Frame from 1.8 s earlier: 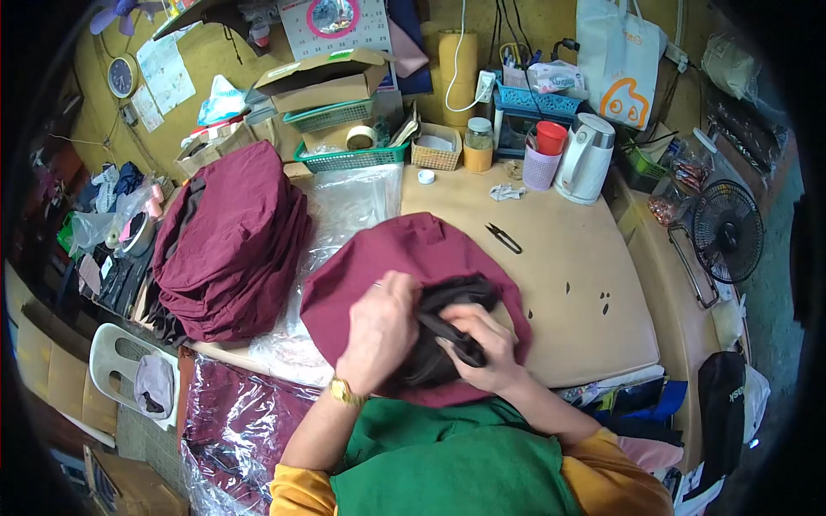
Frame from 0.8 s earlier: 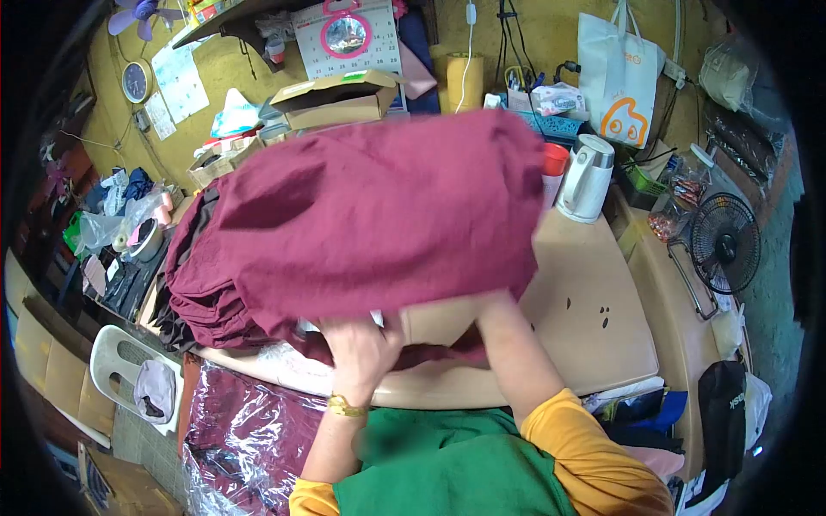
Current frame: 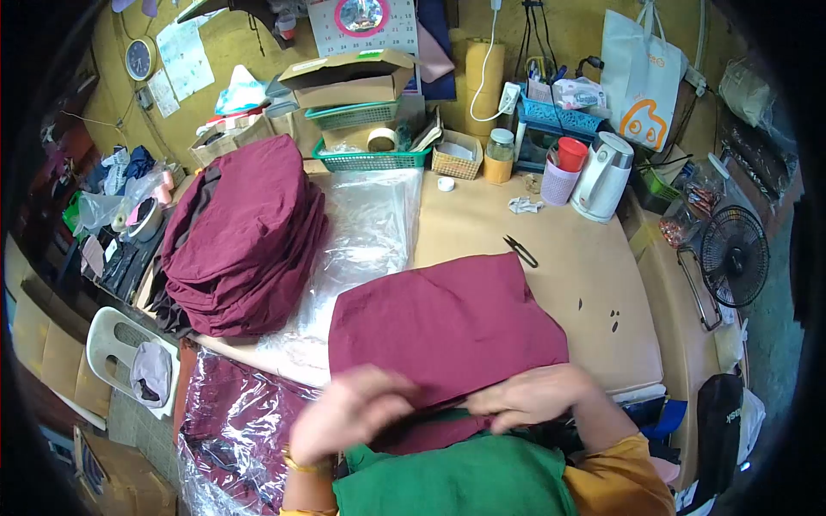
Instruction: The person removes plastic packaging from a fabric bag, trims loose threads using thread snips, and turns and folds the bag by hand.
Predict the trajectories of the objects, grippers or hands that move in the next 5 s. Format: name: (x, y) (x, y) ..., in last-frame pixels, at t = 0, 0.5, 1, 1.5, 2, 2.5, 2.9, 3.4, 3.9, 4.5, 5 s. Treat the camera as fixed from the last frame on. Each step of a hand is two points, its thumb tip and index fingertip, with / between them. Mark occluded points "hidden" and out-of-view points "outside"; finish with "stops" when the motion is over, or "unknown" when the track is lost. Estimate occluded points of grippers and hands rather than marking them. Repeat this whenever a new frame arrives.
maroon fabric shoulder bag: (441, 329) (423, 324) (409, 293) (409, 281) (405, 289) (406, 293) (419, 276) (423, 281) (430, 266) stops
black thread snips: (521, 252) (521, 252) (521, 252) (521, 252) (510, 242) (519, 222) stops
left hand: (407, 411)/(408, 385) (305, 273)/(303, 297) (274, 250)/(272, 250) (411, 364)/(384, 323) (423, 367)/(412, 338) (373, 384)/(360, 373) (403, 362)/(395, 365) (344, 322)/(324, 311) (430, 367)/(416, 363) (428, 370)/(420, 372) (429, 372)/(414, 371)
right hand: (492, 434)/(478, 417) (525, 209)/(522, 210) (498, 183)/(496, 175) (453, 309)/(470, 289) (506, 267)/(512, 257) (481, 298)/(471, 287) (427, 366)/(429, 355) (485, 304)/(490, 271) (437, 359)/(439, 346) (437, 363)/(430, 350) (429, 357)/(436, 355)

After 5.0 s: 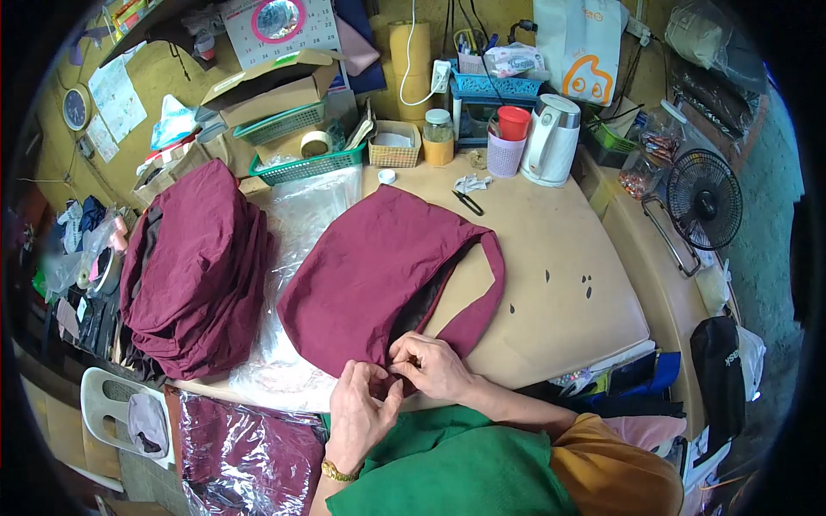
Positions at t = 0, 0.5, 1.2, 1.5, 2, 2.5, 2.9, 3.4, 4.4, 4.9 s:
maroon fabric shoulder bag: (374, 271) (375, 279) (382, 298) (342, 321) (379, 328) (395, 297) (394, 298) (392, 289) stops
left hand: (395, 381)/(379, 383) (390, 390)/(375, 396) (401, 358)/(384, 356) (459, 272)/(467, 248) (447, 242)/(439, 226) (388, 384)/(383, 367) (416, 366)/(413, 343) (405, 328)/(402, 330) (401, 358)/(384, 336) (420, 332)/(417, 318)
right hand: (393, 364)/(401, 360) (398, 342)/(408, 343) (480, 292)/(489, 292) (447, 307)/(452, 306) (415, 396)/(413, 391) (464, 318)/(459, 302) (453, 341)/(450, 333) (431, 381)/(434, 383) (433, 384)/(419, 351) (432, 385)/(418, 353)

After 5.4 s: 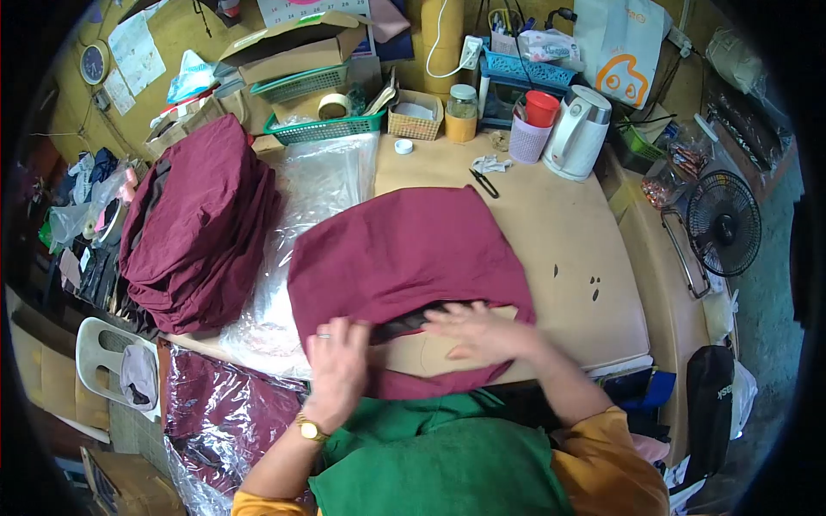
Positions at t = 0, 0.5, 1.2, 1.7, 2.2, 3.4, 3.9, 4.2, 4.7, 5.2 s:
maroon fabric shoulder bag: (404, 258) (412, 245) (407, 253) (392, 252) (390, 254) (390, 265) (351, 236) (354, 238) (351, 240) (361, 230)
left hand: (358, 345)/(358, 328) (388, 356)/(378, 361) (384, 369)/(375, 374) (386, 376)/(376, 380) (386, 370)/(376, 376) (299, 252)/(298, 254) (438, 308)/(423, 293) (406, 337)/(389, 329) (418, 269)/(411, 276) (418, 247)/(406, 269)
right hand: (451, 360)/(430, 326) (396, 358)/(400, 339) (442, 312)/(444, 308) (438, 295)/(434, 271) (396, 368)/(394, 351) (445, 181)/(448, 179) (458, 214)/(469, 236) (452, 227)/(463, 244) (454, 253)/(447, 282) (457, 240)/(447, 260)

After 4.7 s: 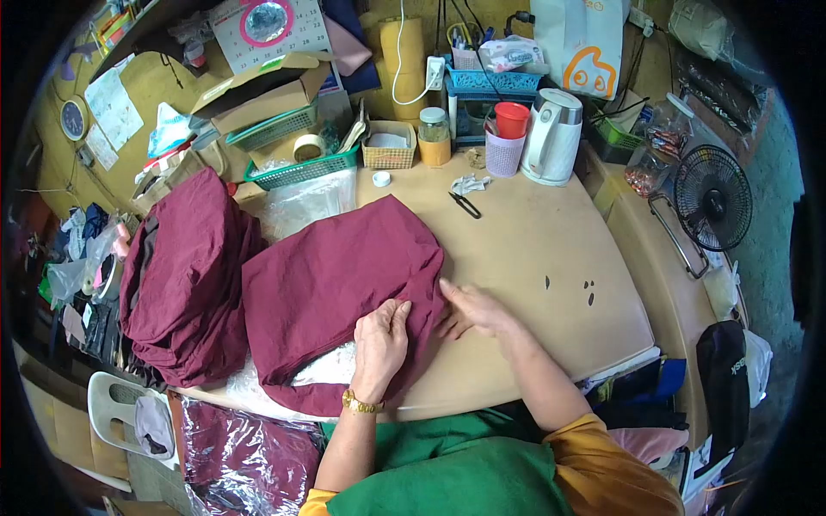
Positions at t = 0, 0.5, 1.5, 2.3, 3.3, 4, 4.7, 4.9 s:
maroon fabric shoulder bag: (338, 284) (345, 273) (335, 279) (336, 281) (334, 284) (343, 283) (350, 273) (356, 271)
left hand: (405, 305)/(400, 312) (403, 284)/(394, 307) (406, 314)/(382, 306) (398, 278)/(388, 288) (397, 295)/(375, 269) (425, 332)/(395, 312) (390, 355)/(382, 349) (389, 339)/(376, 351)
right hand: (441, 283)/(439, 311) (442, 269)/(436, 290) (422, 284)/(420, 291) (420, 285)/(410, 288) (419, 287)/(423, 308) (432, 272)/(431, 296) (425, 286)/(418, 279) (429, 278)/(427, 261)

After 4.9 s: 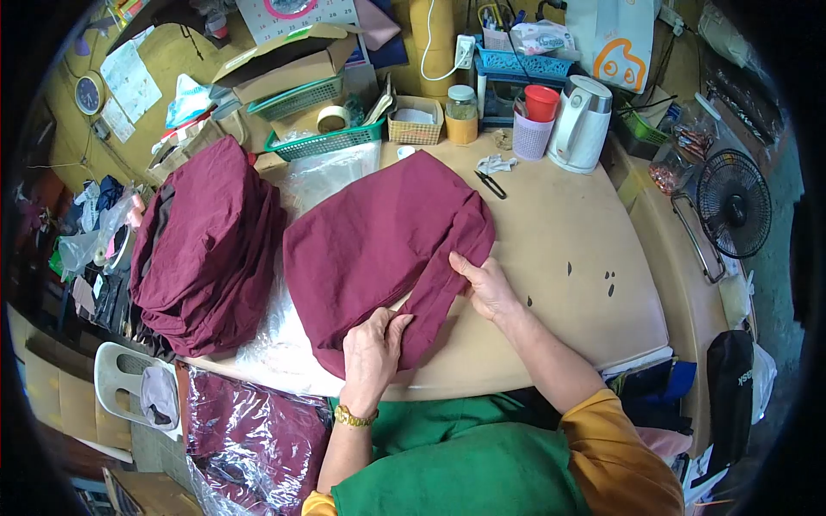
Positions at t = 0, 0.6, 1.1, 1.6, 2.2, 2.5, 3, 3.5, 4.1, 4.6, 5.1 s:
maroon fabric shoulder bag: (378, 243) (383, 244) (367, 244) (360, 245) (394, 291) (407, 296) (408, 302) (388, 216) (414, 288) (393, 287) (379, 293)
left hand: (409, 314)/(395, 325) (404, 296)/(398, 300) (423, 360)/(421, 353) (322, 334)/(341, 321) (329, 403)/(343, 411) (304, 317)/(290, 294) (300, 279)/(303, 295) (278, 320)/(275, 306) (334, 342)/(325, 334) (339, 352)/(323, 346) (347, 340)/(328, 332)
right hand: (454, 254)/(451, 237) (423, 303)/(416, 300) (414, 311)/(420, 300) (466, 288)/(476, 285) (493, 333)/(502, 326) (496, 209)/(495, 197) (466, 216)/(471, 218) (577, 212)/(572, 209) (536, 274)/(531, 269) (354, 333)/(362, 330) (351, 338)/(358, 338)

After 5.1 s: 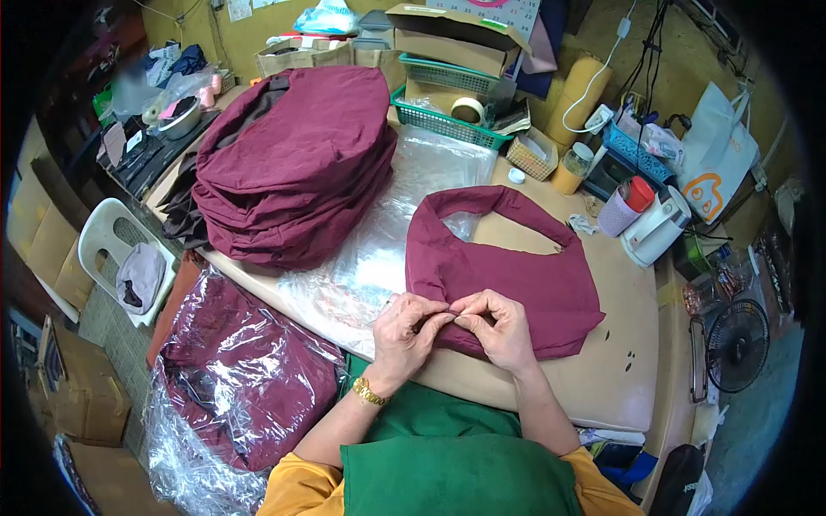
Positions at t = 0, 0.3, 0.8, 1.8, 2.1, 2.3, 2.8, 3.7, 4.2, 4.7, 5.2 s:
maroon fabric shoulder bag: (503, 286) (504, 286) (511, 289) (518, 304) (518, 302) (515, 301) (508, 308) (541, 307) (526, 300) (527, 306) (525, 309)
left hand: (448, 315)/(439, 300) (454, 325)/(441, 303) (457, 338)/(442, 321) (464, 313)/(455, 309) (478, 328)/(468, 314) (470, 318)/(464, 311) (407, 296)/(404, 294) (458, 283)/(450, 285) (451, 333)/(448, 349) (453, 301)/(450, 296) (418, 278)/(412, 296)
right hand: (459, 315)/(465, 317) (463, 311)/(468, 312) (472, 295)/(477, 308) (491, 311)/(502, 327) (480, 322)/(492, 325) (475, 346)/(492, 324) (577, 342)/(587, 336) (501, 298)/(516, 284) (473, 284)/(480, 288) (468, 311)/(479, 301) (602, 321)/(601, 327)

